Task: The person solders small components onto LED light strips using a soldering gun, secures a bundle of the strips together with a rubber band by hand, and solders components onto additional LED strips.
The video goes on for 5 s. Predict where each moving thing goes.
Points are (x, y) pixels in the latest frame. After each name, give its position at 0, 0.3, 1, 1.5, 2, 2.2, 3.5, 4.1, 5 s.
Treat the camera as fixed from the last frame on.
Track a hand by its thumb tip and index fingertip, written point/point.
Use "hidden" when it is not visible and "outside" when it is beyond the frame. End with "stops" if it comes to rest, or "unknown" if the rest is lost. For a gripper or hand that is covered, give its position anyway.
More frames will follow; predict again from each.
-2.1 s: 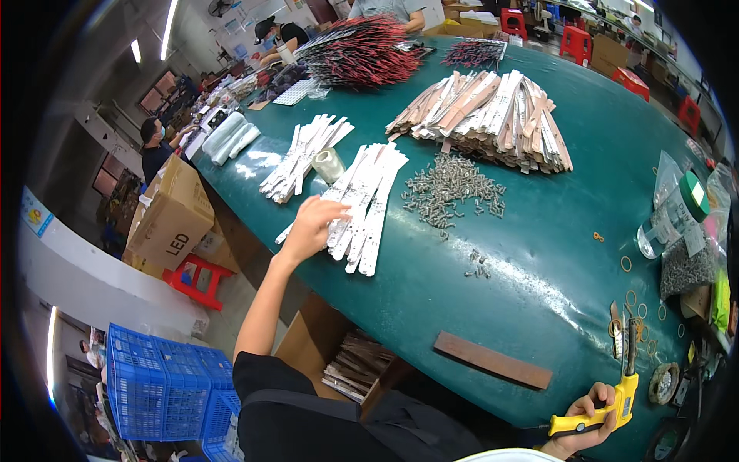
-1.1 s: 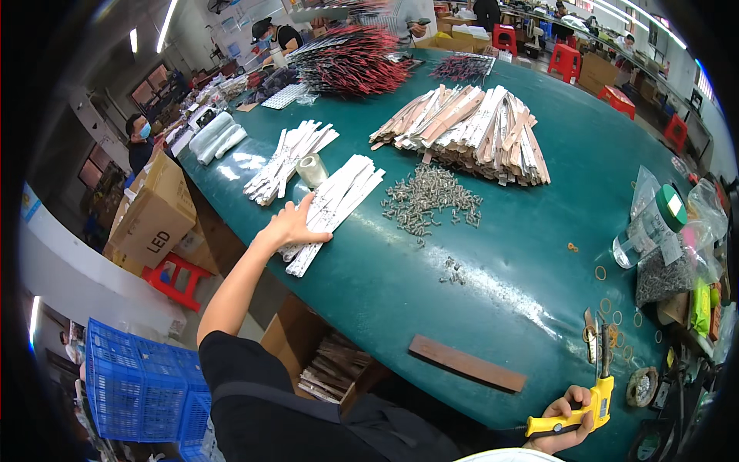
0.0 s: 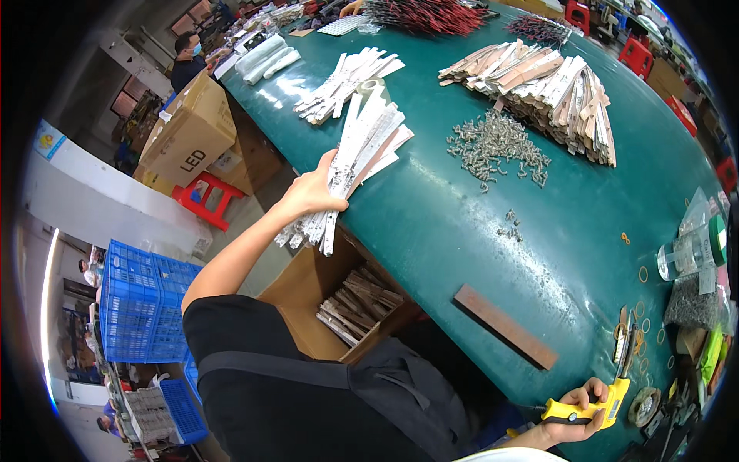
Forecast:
yellow soldering gun: (613, 400) (611, 399) (603, 404) (600, 404) (601, 404) (605, 406) (602, 403) (602, 404) (615, 453)
bundle of white LED strips: (352, 162) (351, 163) (496, 109) (645, 190) (647, 200) stops
bundle of white and copper LED strips: hidden hidden hidden hidden hidden hidden (591, 114) (584, 109) (574, 120)
left hand: (341, 203)/(333, 148) (339, 199)/(328, 152) (485, 113)/(504, 126) (656, 204)/(643, 182) (622, 159)/(613, 156) (425, 130)/(401, 125) (613, 138)/(595, 94) (600, 138)/(588, 95) (558, 83)/(593, 130)
right hand: (601, 409)/(611, 391) (600, 410)/(611, 389) (595, 414)/(609, 387) (593, 413)/(599, 394) (593, 414)/(603, 392) (595, 415)/(603, 396) (593, 412)/(600, 392) (593, 412)/(601, 394) (615, 457)/(621, 442)

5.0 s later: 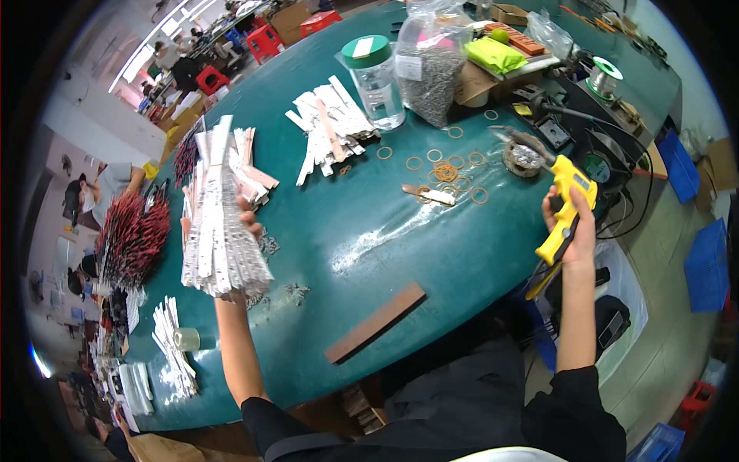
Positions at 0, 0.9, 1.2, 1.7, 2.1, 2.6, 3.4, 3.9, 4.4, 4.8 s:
yellow soldering gun: (573, 187) (568, 184) (568, 184) (568, 184) (568, 184) (567, 180) (594, 174) (653, 218) (679, 194) (463, 250)
bundle of white and copper LED strips: (222, 214) (355, 264) (373, 271) (377, 275) (374, 251) (409, 215) stops
tan rubber band: (215, 165) (347, 214) (361, 218) (398, 155) hidden hidden hidden hidden hidden hidden
copper-backed white LED strip: hidden hidden hidden hidden hidden (378, 213) (332, 285) (354, 302) (361, 296) (350, 303)
left hand: (191, 220)/(236, 192) (357, 281)/(384, 242) (378, 289)/(393, 254) (373, 280)/(402, 261) (374, 236)/(395, 235) (381, 218)/(388, 216) (332, 282)/(336, 254) (360, 288)/(330, 254) (376, 303)/(365, 271) (279, 263)/(264, 239)
right hand: (574, 191)/(559, 183) (373, 216)/(367, 206) (387, 208)/(393, 206) (406, 155)/(412, 154) (457, 161)/(463, 160) (566, 197)/(569, 194) (590, 203)/(588, 189) (639, 240)/(636, 197) (661, 231)/(647, 183) (474, 285)/(455, 224)

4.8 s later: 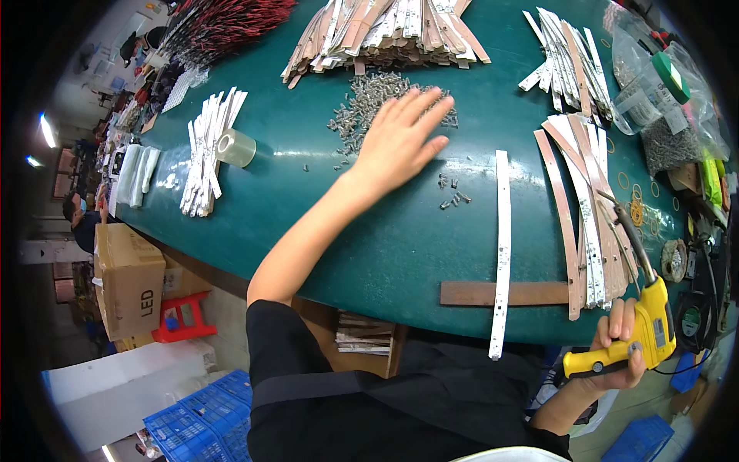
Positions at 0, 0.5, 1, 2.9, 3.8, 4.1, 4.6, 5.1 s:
yellow soldering gun: (651, 323) (634, 314) (630, 314) (585, 287) (592, 338) (576, 339) (573, 344) (629, 332)
left hand: (444, 142)/(449, 105) (412, 186)/(426, 143) (489, 120)/(498, 112) (482, 246)/(496, 240) (484, 249)/(497, 237) (481, 248)/(491, 235) (484, 248)/(490, 238) (482, 251)/(495, 234)
right hand: (636, 354)/(646, 286) (619, 346)/(626, 268) (615, 347)/(621, 270) (573, 330)/(554, 284) (580, 362)/(579, 306) (558, 361)/(564, 306) (547, 364)/(562, 309) (618, 360)/(614, 306)

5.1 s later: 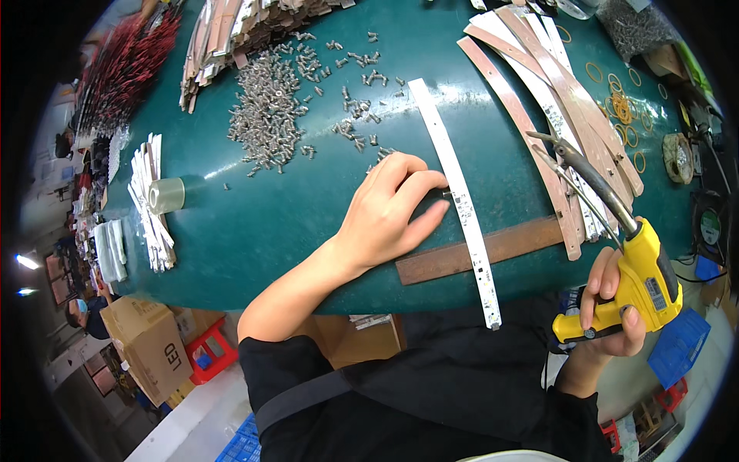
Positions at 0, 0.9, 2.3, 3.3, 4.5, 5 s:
yellow soldering gun: (647, 277) (678, 268) (690, 295) (607, 238) (579, 225) (568, 217)
copper-backed white LED strip: (462, 199) (214, 181) (204, 223) stops
copper-backed white LED strip: hidden hidden (578, 92) (467, 209) stops
small metal capacitor: hidden hidden hidden (433, 188) (450, 227) (452, 210)
left hand: (437, 205)/(443, 183) (251, 237)/(256, 222) (558, 128)/(572, 121) (430, 176)/(436, 178) (440, 227)/(440, 219) (428, 204)/(437, 190)
right hand: (636, 315)/(621, 238) (661, 290)/(661, 231) (680, 315)/(687, 260) (603, 288)/(572, 232) (574, 272)/(537, 195) (555, 263)/(523, 194)

